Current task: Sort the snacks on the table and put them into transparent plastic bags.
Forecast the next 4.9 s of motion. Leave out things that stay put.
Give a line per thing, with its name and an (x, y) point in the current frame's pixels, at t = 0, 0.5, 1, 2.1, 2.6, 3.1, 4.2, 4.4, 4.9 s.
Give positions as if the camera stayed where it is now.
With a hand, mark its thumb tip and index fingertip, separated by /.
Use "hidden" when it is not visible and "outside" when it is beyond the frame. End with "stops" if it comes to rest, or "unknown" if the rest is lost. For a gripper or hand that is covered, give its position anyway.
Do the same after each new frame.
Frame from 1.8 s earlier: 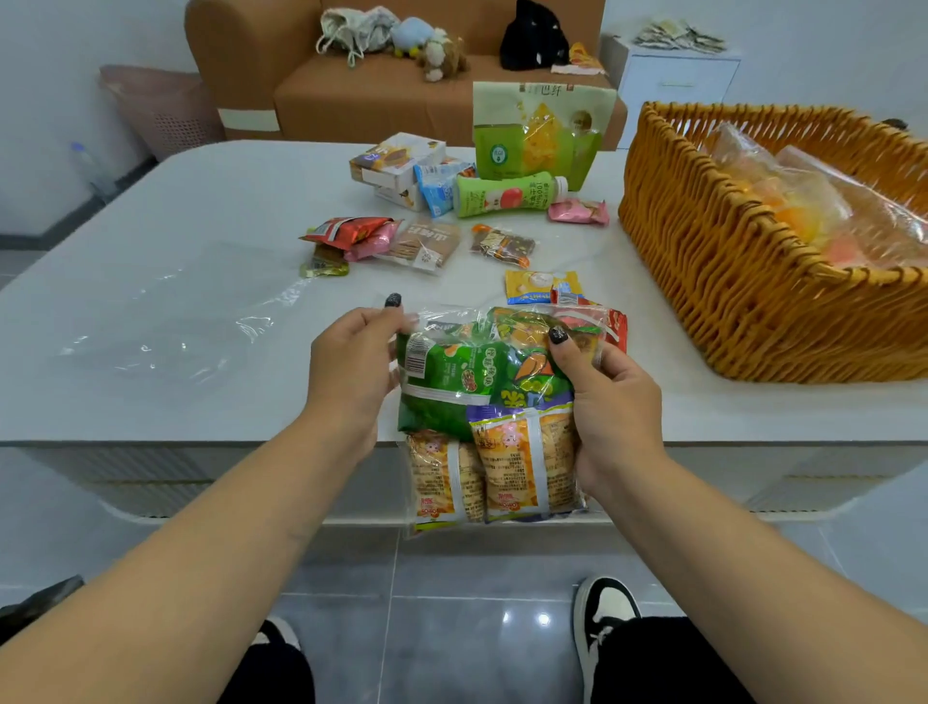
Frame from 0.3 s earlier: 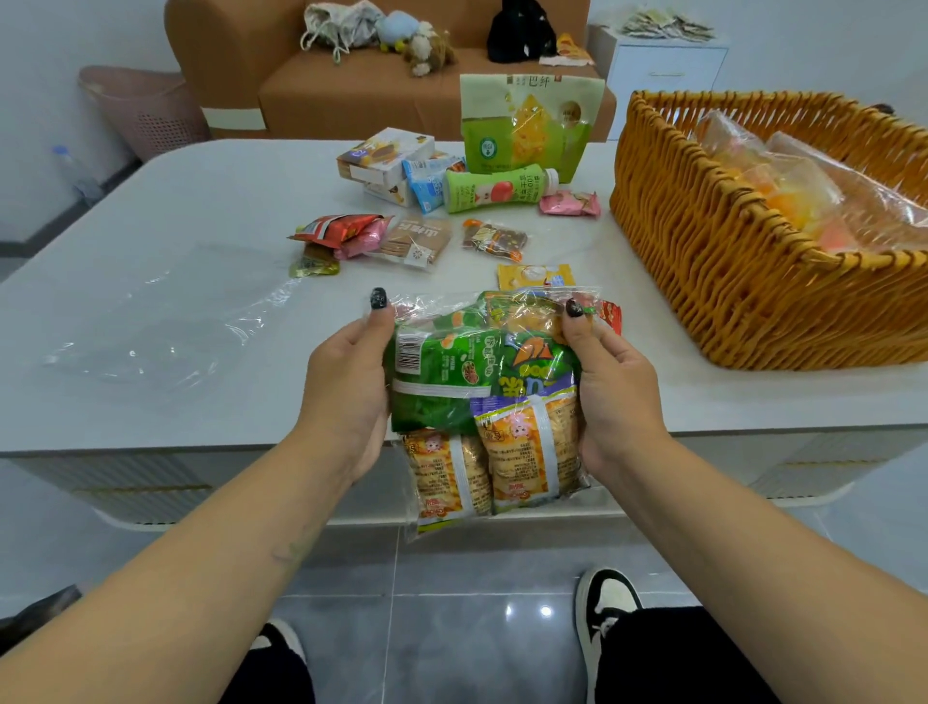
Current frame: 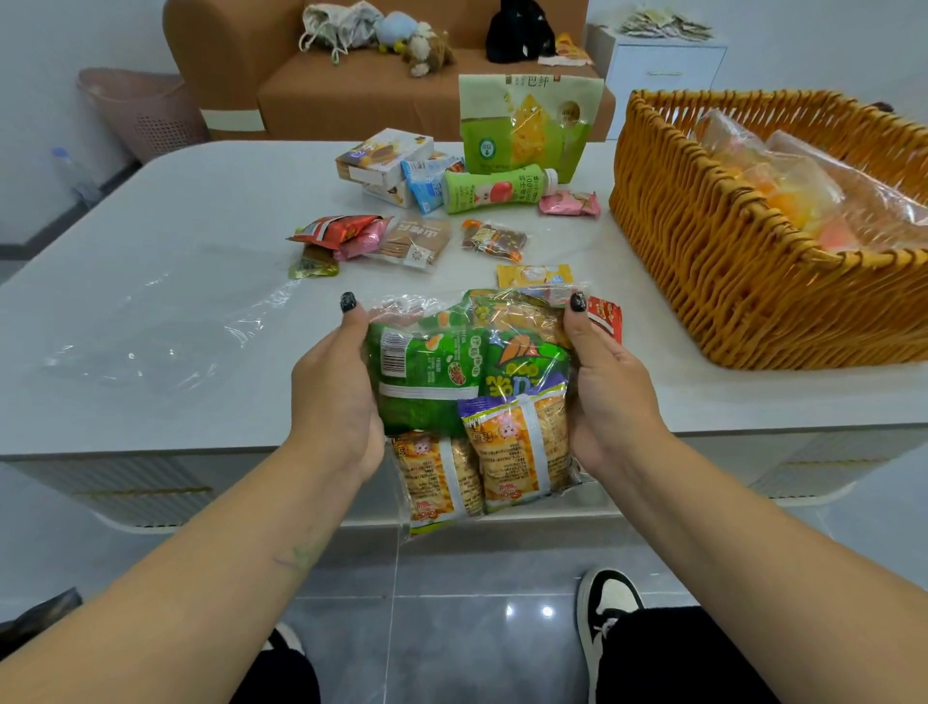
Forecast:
clear bag of green and yellow snacks: (471, 406) (461, 345) (501, 353) (805, 261) outside (895, 129) (890, 177) stops
left hand: (362, 303)/(406, 310) (340, 250)/(385, 251) (508, 373)/(478, 326) (796, 194)/(759, 97) (841, 262)/(828, 237) (834, 275)/(826, 247) (811, 299)/(832, 214) (696, 305)/(714, 226) (197, 368)/(169, 346)
right hand: (552, 314)/(534, 317) (551, 279)/(528, 284) (577, 280)/(568, 276) outside outside outside (886, 191)/(881, 144) (803, 244)/(770, 198) (507, 368)/(465, 348)

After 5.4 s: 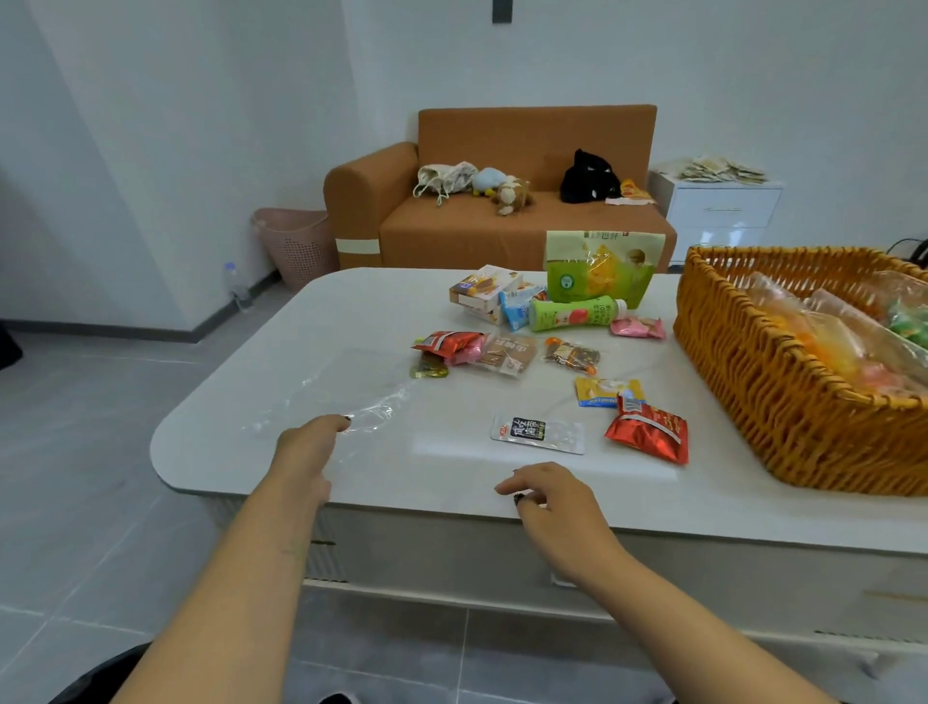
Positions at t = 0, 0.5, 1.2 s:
clear plastic bag with white lettering: (331, 402) (383, 356) (514, 454)
left hand: (348, 418)/(330, 429) (349, 340)/(341, 348) (456, 437)/(404, 412)
right hand: (525, 498)/(491, 492) (567, 480)/(548, 477) (614, 475)/(601, 455)

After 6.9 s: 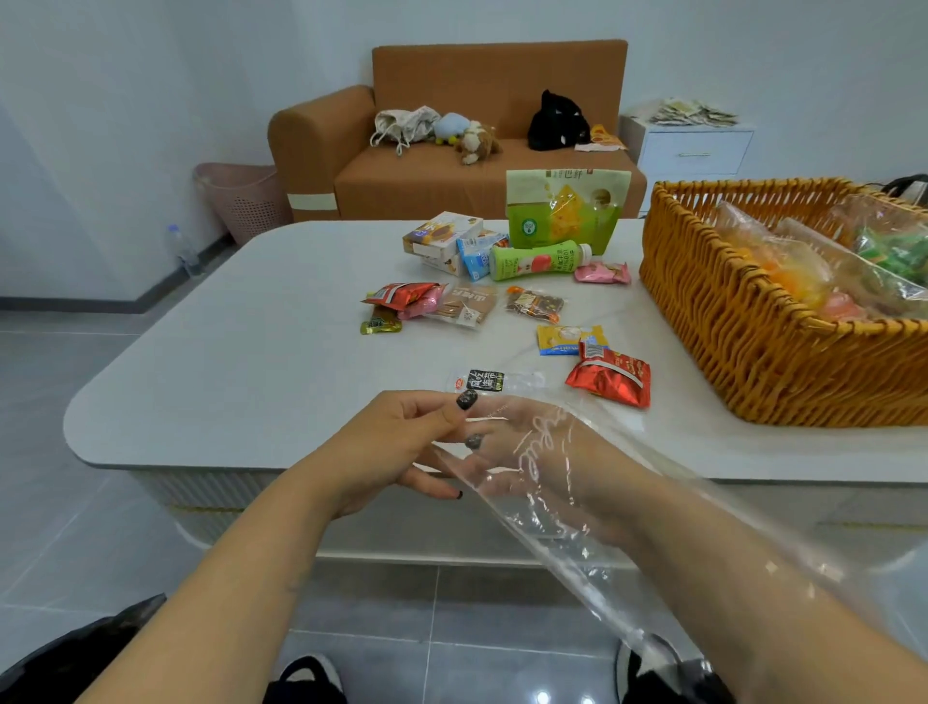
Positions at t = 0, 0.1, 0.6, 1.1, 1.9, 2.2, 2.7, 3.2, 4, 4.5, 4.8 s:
clear plastic bag with white lettering: (638, 523) (612, 517) (564, 429) (574, 480) (431, 390) (424, 340) (435, 340) (453, 354) (474, 360) (502, 384) (496, 375)
red snack packet: (610, 375) (610, 375) (610, 375) (610, 375) (604, 366) (590, 380) (593, 379) (583, 364) (658, 364) (604, 412) (632, 411)
left hand: (475, 403)/(497, 408) (463, 391)/(483, 393) (446, 546)/(439, 396) (468, 568)/(462, 389) (383, 454)/(325, 392) (379, 431)/(319, 390) (383, 427)/(322, 374) (399, 425)/(335, 355) (397, 423)/(342, 360) (434, 448)/(401, 377) (421, 434)/(390, 370)
right hand: (488, 451)/(468, 434) (470, 435)/(471, 419) (525, 380)/(472, 395) (477, 453)/(429, 446) (598, 381)/(616, 343) (569, 409)/(602, 358) (595, 389)/(610, 370) (586, 353)/(575, 362) (650, 361)/(654, 372) (613, 424)/(577, 396) (631, 417)/(576, 393)

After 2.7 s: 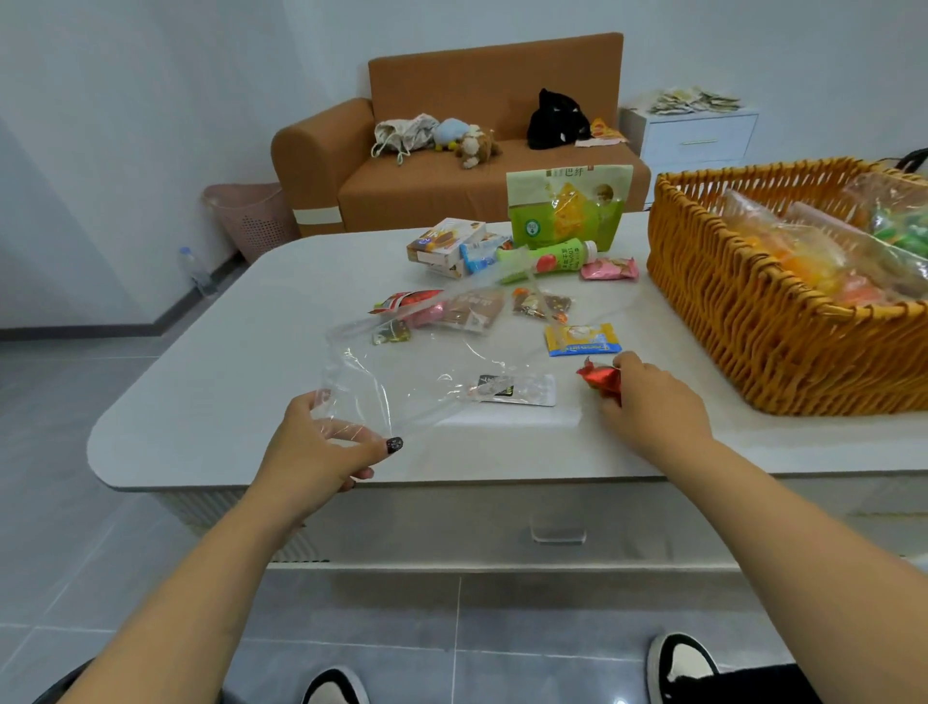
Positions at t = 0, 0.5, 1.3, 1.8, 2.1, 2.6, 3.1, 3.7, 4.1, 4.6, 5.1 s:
clear plastic bag with white lettering: (442, 348) (461, 362) (483, 365) (512, 389) (505, 380) (551, 425) (622, 518) (515, 390) (479, 387) (322, 302) (303, 284)
red snack packet: (605, 379) (592, 365) (670, 360) (616, 413) (644, 411) (594, 448) (498, 493) (398, 417) (383, 422) (297, 352) (284, 335)
left hand: (395, 438)/(333, 388) (411, 435)/(344, 368) (409, 433)/(352, 373) (447, 456)/(411, 387) (433, 443)/(399, 381) (450, 479)/(434, 389) (480, 466)/(488, 429) (389, 348)/(409, 370) (379, 355)/(394, 371) (237, 314)/(263, 339) (235, 313)/(255, 325)
right hand: (608, 388)/(622, 368) (595, 353)/(585, 363) (662, 357)/(666, 369) (626, 425)/(588, 398) (645, 417)/(587, 394) (600, 442)/(557, 419) (516, 477)/(501, 453) (419, 392)/(401, 380) (393, 389)/(377, 385) (453, 277)/(454, 260) (409, 308)/(410, 309)

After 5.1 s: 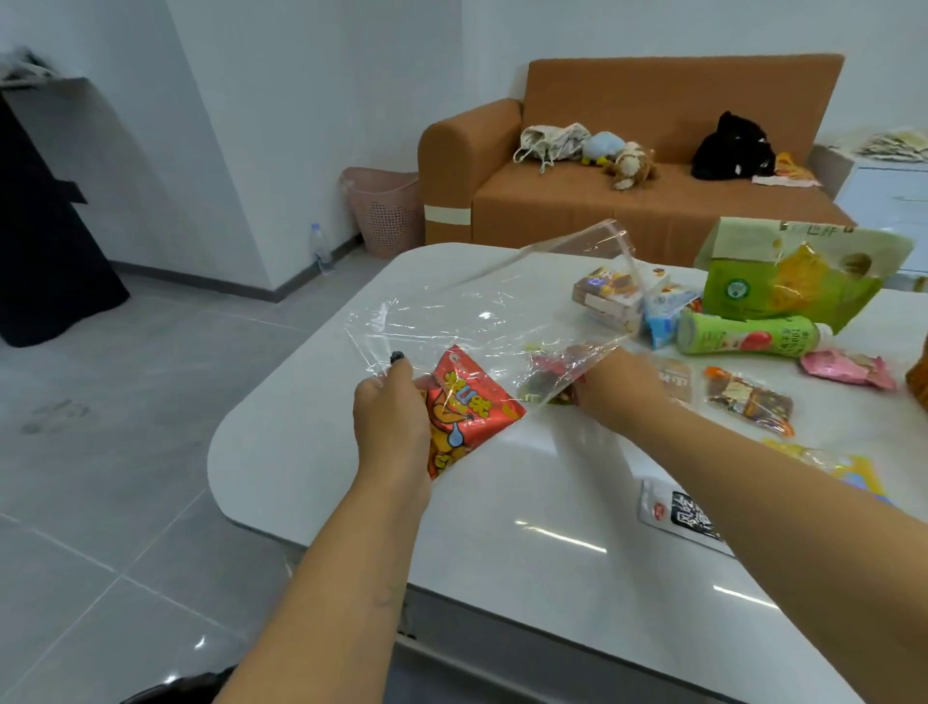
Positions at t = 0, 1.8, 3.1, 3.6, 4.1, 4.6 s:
clear plastic bag with white lettering: (486, 334) outside (534, 363) (533, 338) (608, 346) (612, 389)
red snack packet: (464, 408) outside (523, 468) (536, 434) (594, 444) (593, 476)
red snack packet: (554, 369) (672, 574) (438, 396) (449, 382) (526, 383) (536, 401)
pink snack packet: (606, 385) (606, 385) (606, 385) (597, 413) (849, 349) (854, 394)
left hand: (401, 355)/(419, 373) (667, 602)/(665, 591) (439, 405)/(460, 414) (457, 388)/(468, 399) (529, 389)/(552, 403) (539, 405)/(560, 422)
right hand: (579, 370)/(575, 367) (702, 617)/(670, 578) (671, 424)/(662, 412) (594, 387)/(608, 391) (836, 361)/(829, 365) (851, 403)/(871, 395)

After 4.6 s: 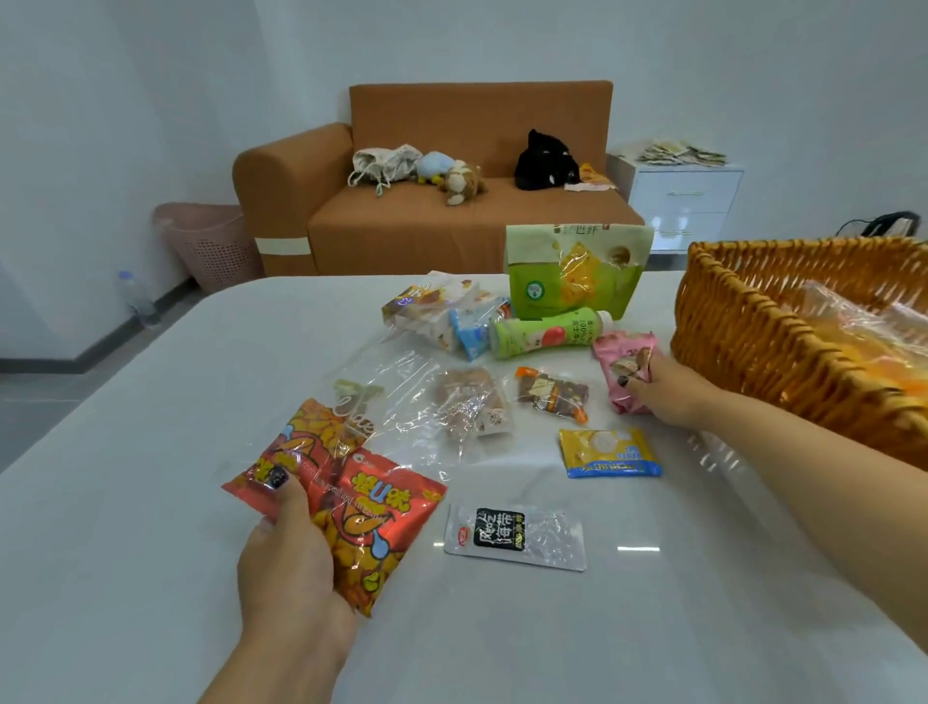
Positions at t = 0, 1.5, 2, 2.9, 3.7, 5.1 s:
clear plastic bag with white lettering: (384, 421) (439, 511) (537, 686) (653, 650) (588, 648) (440, 658)
red snack packet: (373, 523) (348, 648) outside outside outside (306, 664)
red snack packet: (297, 454) (295, 495) (379, 554) (488, 555) (437, 560) (402, 593)
pink snack packet: (626, 370) (763, 520) (741, 632) (659, 597) (614, 612) (481, 585)
pink snack packet: hidden (715, 577) outside outside outside outside
left hand: (299, 460)/(330, 472) (258, 537)/(303, 527) (312, 587)/(360, 581) (440, 608)/(472, 564) (419, 599)/(443, 576) outside/(343, 651)
right hand: (625, 379)/(642, 367) (748, 532)/(735, 510) outside/(699, 547) (668, 656)/(630, 615) (592, 636)/(576, 654) (502, 599)/(493, 598)

